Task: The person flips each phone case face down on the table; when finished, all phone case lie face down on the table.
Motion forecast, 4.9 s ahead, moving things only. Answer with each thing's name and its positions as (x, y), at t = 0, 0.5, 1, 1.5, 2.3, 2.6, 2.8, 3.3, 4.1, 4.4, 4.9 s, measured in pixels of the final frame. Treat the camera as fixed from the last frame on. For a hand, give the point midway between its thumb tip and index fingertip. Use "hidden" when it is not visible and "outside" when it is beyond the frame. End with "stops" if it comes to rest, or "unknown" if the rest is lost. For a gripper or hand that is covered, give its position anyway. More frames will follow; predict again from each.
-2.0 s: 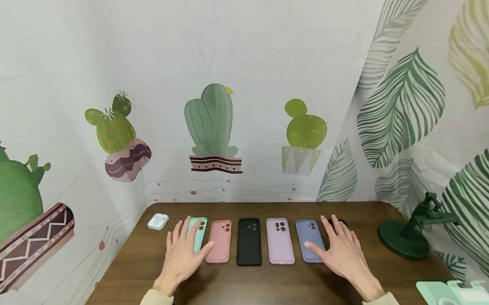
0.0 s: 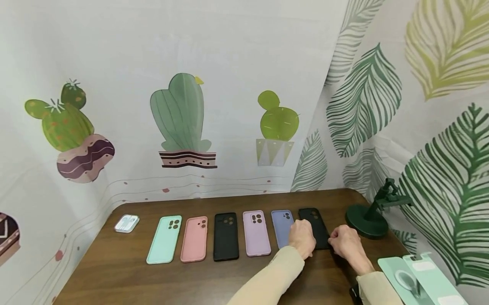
left hand: (311, 237) (315, 240) (330, 232) (322, 229) (313, 238) (310, 237) (310, 238) (314, 240) (283, 240) (279, 239) (279, 239)
right hand: (332, 243) (333, 237) (331, 234) (328, 241) (332, 243) (333, 243) (333, 242) (335, 238) (300, 243) stops

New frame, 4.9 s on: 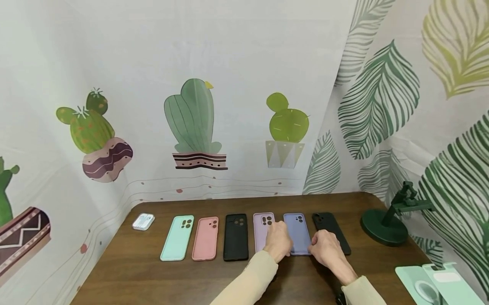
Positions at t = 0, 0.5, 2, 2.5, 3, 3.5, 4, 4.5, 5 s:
lilac phone case: (263, 232) (263, 232) (263, 232) (263, 232) (263, 232) (265, 233) (267, 234) (271, 230) (272, 228)
left hand: (288, 242) (290, 245) (294, 245) (288, 233) (256, 239) (257, 241) (258, 241) (269, 243) (276, 238)
right hand: (313, 249) (313, 245) (314, 250) (308, 242) (281, 248) (280, 250) (284, 248) (284, 242) (282, 237)

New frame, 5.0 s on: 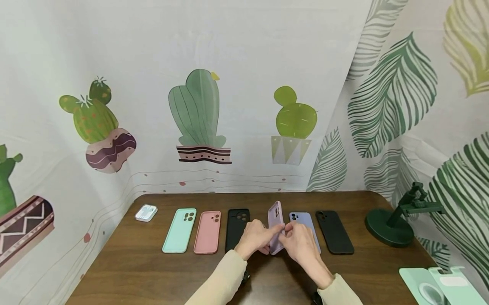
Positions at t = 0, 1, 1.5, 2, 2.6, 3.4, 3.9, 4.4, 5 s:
left hand: (279, 235) (267, 230) (264, 236) (261, 241) (249, 230) (227, 237) (224, 238) (224, 241) (239, 235)
right hand: (285, 235) (276, 243) (281, 244) (282, 244) (276, 237) (248, 247) (251, 247) (252, 244) (251, 235)

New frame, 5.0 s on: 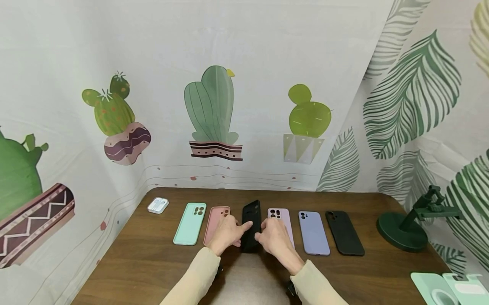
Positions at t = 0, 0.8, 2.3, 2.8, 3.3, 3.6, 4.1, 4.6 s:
left hand: (248, 231) (259, 231) (242, 232) (242, 236) (241, 237) (239, 231) (216, 229) (205, 231)
right hand: (261, 232) (257, 231) (258, 244) (259, 244) (258, 244) (258, 241) (245, 233) (229, 238)

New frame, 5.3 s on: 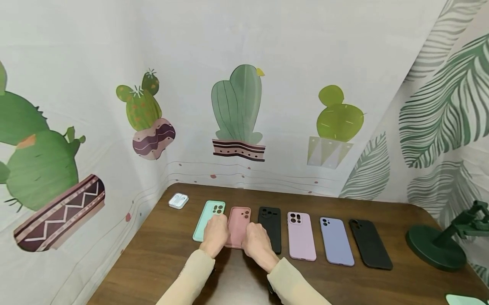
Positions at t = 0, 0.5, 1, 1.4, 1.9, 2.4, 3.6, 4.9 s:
left hand: (226, 230) (227, 235) (239, 229) (245, 230) (242, 227) (233, 221) (228, 231) (212, 220)
right hand: (249, 242) (250, 243) (249, 239) (246, 235) (242, 230) (241, 242) (248, 244) (236, 238)

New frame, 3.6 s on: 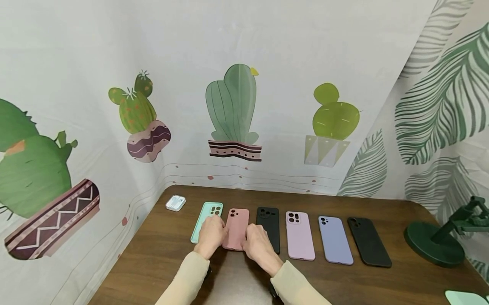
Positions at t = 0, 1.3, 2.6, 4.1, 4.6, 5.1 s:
mint green phone case: (206, 216) (206, 216) (205, 222) (203, 221) (198, 221) (197, 221)
left hand: (226, 233) (210, 222) (195, 228) (209, 226) (200, 221) (194, 223)
right hand: (247, 245) (234, 239) (214, 236) (201, 228) (205, 240) (208, 244)

